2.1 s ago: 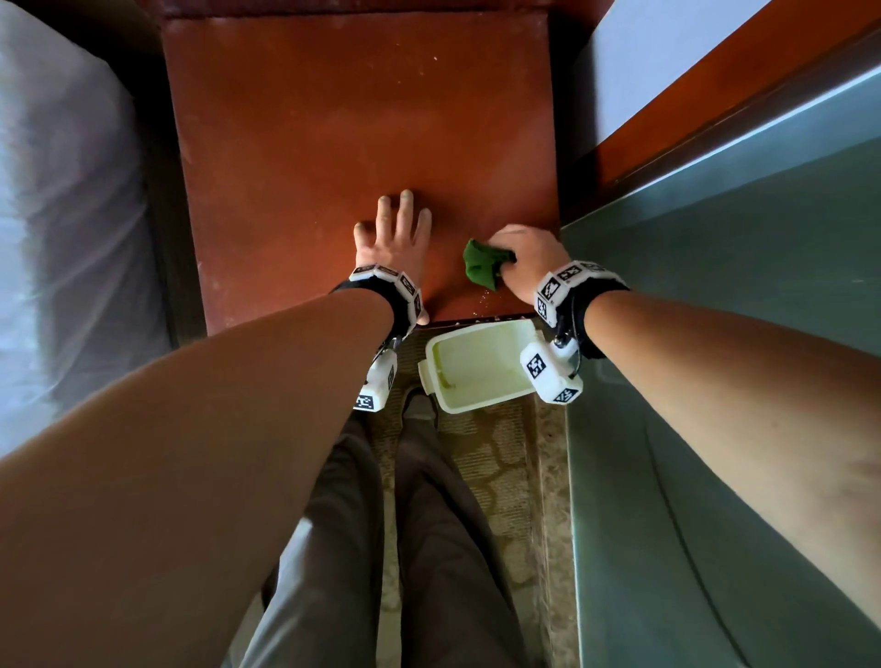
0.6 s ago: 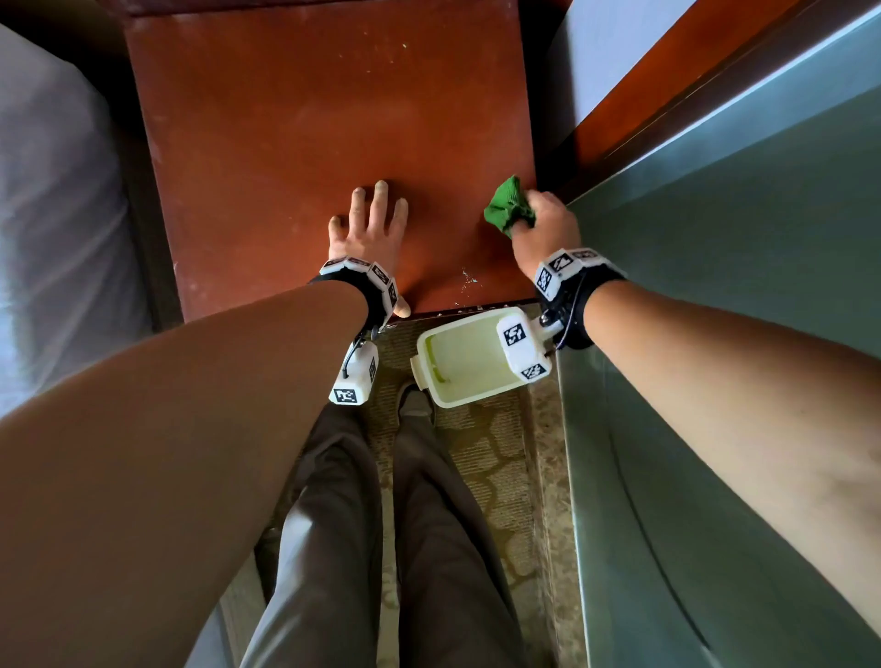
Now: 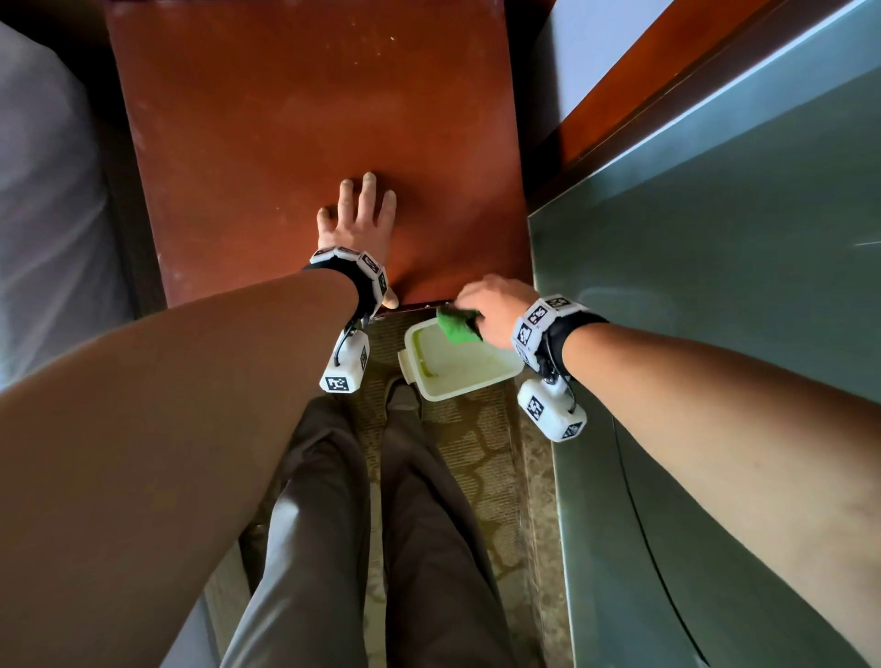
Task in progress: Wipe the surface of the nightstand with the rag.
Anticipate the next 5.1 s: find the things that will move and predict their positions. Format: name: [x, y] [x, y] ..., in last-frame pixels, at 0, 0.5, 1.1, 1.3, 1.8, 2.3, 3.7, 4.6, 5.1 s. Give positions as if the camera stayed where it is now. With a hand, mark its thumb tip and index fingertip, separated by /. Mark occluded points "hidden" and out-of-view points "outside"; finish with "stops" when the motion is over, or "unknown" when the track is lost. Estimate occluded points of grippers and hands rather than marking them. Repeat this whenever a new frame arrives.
green rag: [458, 325] [463, 277] [337, 167] [299, 149] [262, 98] [308, 92] outside outside outside
left hand: [396, 310]/[385, 189] [392, 309]/[388, 194] [287, 183]/[317, 132] [255, 178]/[283, 125] [242, 123]/[245, 106] [284, 103]/[282, 104] [290, 124]/[189, 18] [292, 125]/[183, 24] [293, 125]/[182, 21]
right hand: [473, 316]/[457, 316] [470, 284]/[462, 277] [343, 189]/[339, 147] [306, 160]/[304, 126] [273, 88]/[262, 84] [331, 66]/[325, 48] outside [330, 16]/outside [429, 3]/outside

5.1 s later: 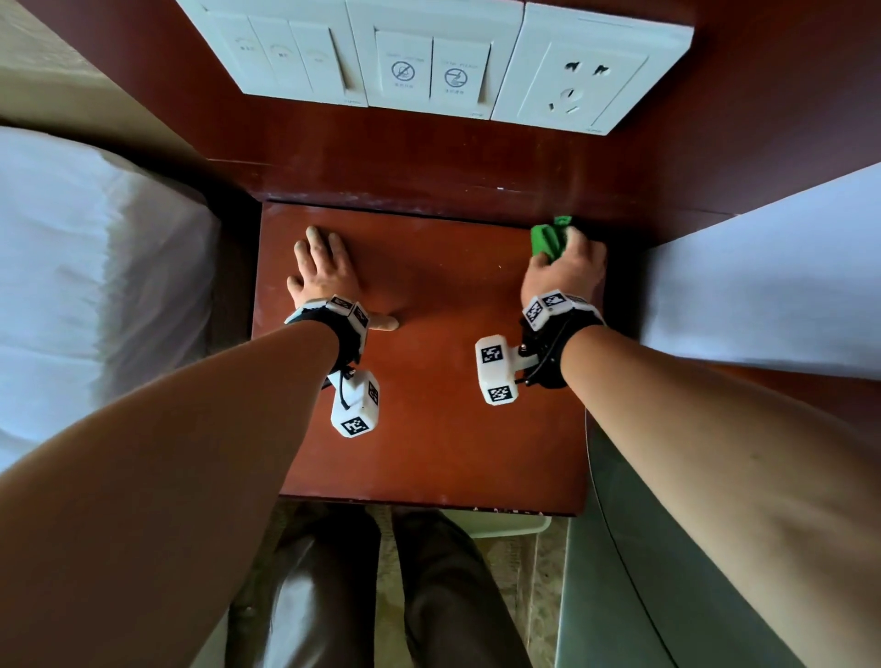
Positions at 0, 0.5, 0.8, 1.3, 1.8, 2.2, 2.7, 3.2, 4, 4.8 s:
green rag: [549, 238] [477, 229] [426, 225] [325, 244] [392, 235] [295, 225] [335, 243] [352, 233] [271, 215] [289, 237]
left hand: [397, 330]/[327, 232] [357, 330]/[301, 225] [338, 327]/[284, 222] [344, 325]/[288, 223] [291, 336]/[253, 221] [290, 297]/[258, 215] [305, 241]/[336, 207] [326, 230]/[356, 216] [254, 227]/[280, 215] [269, 245]/[297, 223]
right hand: [545, 257]/[564, 232] [473, 243]/[483, 236] [422, 238]/[435, 230] [328, 263]/[330, 236] [392, 255]/[406, 233] [304, 242]/[304, 216] [345, 265]/[351, 226] [360, 310]/[404, 252] stops

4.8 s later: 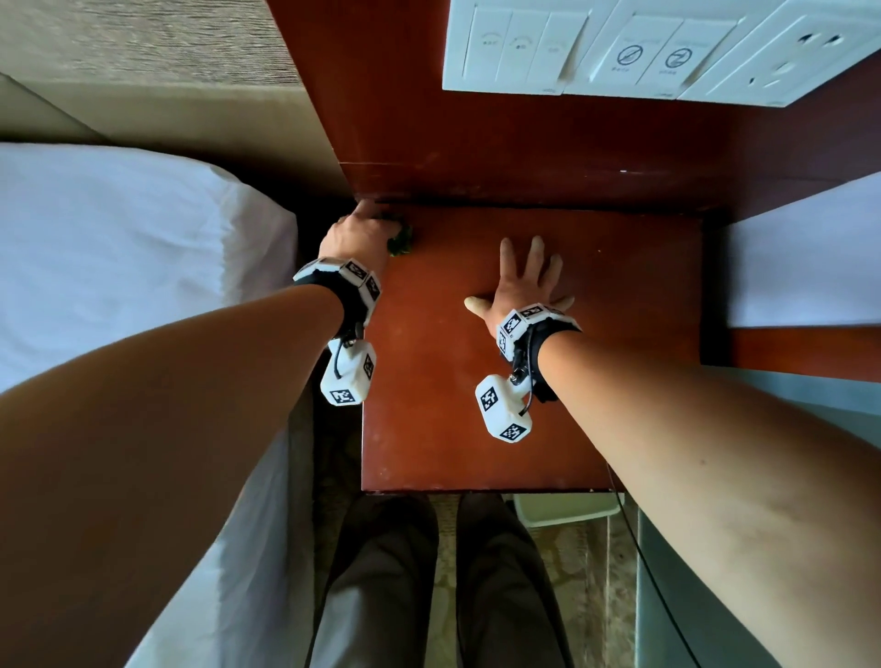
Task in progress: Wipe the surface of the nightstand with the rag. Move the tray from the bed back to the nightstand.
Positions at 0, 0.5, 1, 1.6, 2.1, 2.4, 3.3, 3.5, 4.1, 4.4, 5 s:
green rag: [395, 237] [397, 313] [382, 260] [378, 357] [376, 416] [370, 378] [380, 460] [379, 477] [342, 483] [282, 529] outside
left hand: [378, 246]/[401, 222] [388, 331]/[402, 301] [366, 271]/[378, 236] [366, 373]/[382, 347] [355, 427]/[376, 396] [358, 387]/[371, 356] [367, 474]/[383, 443] [363, 491]/[384, 461] [325, 506]/[331, 465] [268, 541]/[277, 505] outside
right hand: [469, 301]/[507, 242] [469, 303]/[505, 244] [454, 334]/[482, 266] [450, 347]/[474, 281] [448, 349]/[472, 281] [438, 405]/[450, 336] [436, 429]/[450, 367] [437, 427]/[450, 366] [405, 453]/[394, 394] [288, 593]/[270, 535] outside

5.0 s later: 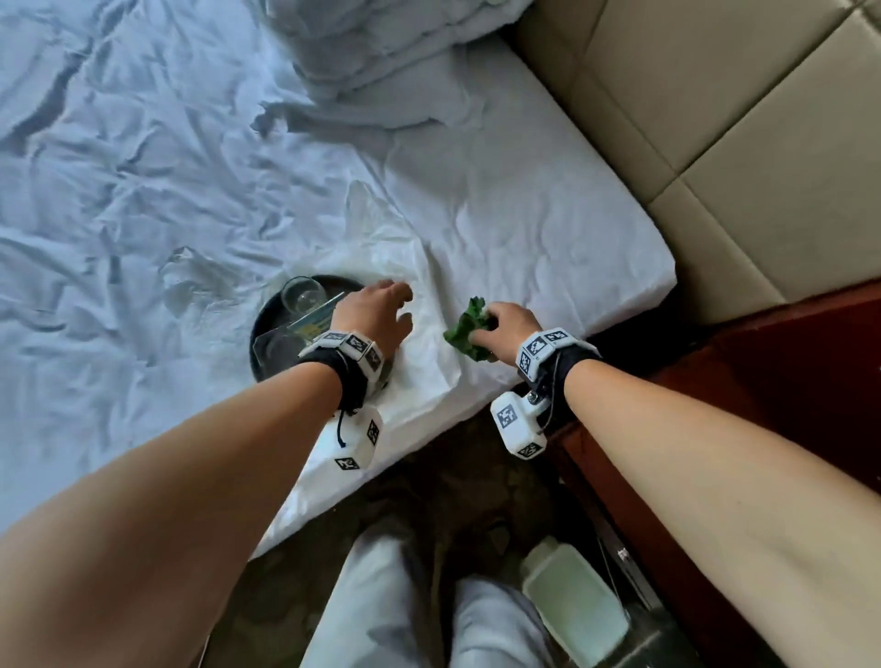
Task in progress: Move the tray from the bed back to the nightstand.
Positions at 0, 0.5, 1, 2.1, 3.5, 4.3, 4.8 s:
green rag: [471, 331] [401, 328] [391, 345] [495, 366] [854, 631] [797, 588] [799, 588]
round metal tray with glasses, ashtray and card: [314, 335] [314, 335] [325, 345] [411, 326] [796, 519] [769, 509] [778, 512]
left hand: [406, 312]/[409, 297] [266, 379]/[224, 362] [272, 394]/[257, 366] [318, 348]/[326, 297] [751, 473]/[750, 427] [726, 465]/[731, 441] [739, 478]/[731, 450]
right hand: [467, 339]/[477, 332] [395, 329]/[407, 317] [370, 333]/[385, 316] [491, 346]/[504, 331] [872, 618]/[869, 605] [818, 567]/[809, 564] [821, 583]/[817, 572]

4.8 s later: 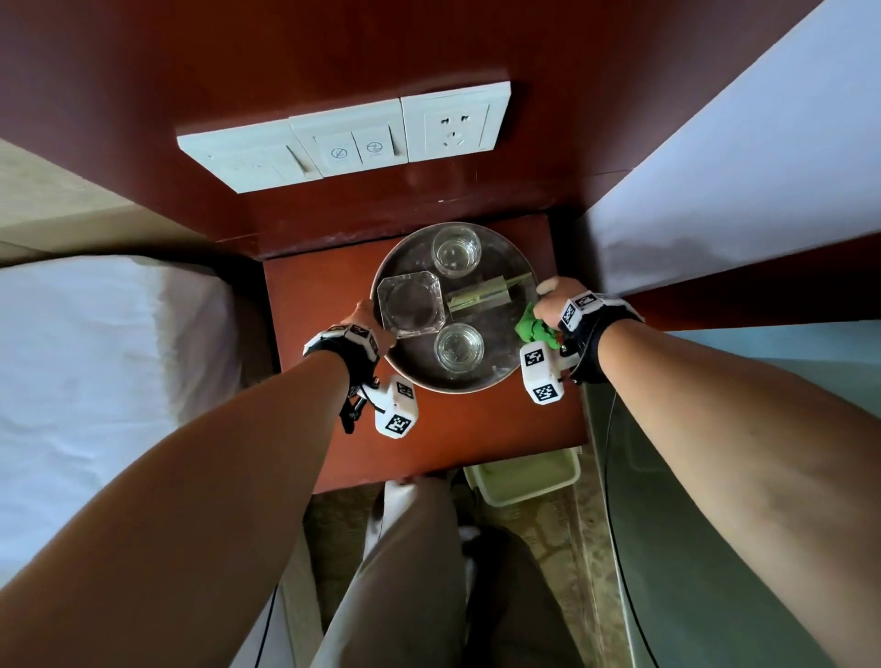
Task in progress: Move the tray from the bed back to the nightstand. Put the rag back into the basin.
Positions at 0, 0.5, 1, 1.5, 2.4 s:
green rag: [534, 328] [514, 427] [476, 570] [535, 613] [537, 494]
left hand: [394, 341]/[377, 316] [453, 421]/[442, 393] [460, 556]/[451, 565] [492, 635]/[498, 592] [520, 493]/[520, 482]
right hand: [533, 310]/[534, 294] [517, 418]/[508, 378] [493, 531]/[475, 505] [556, 605]/[552, 554] [557, 492]/[547, 478]

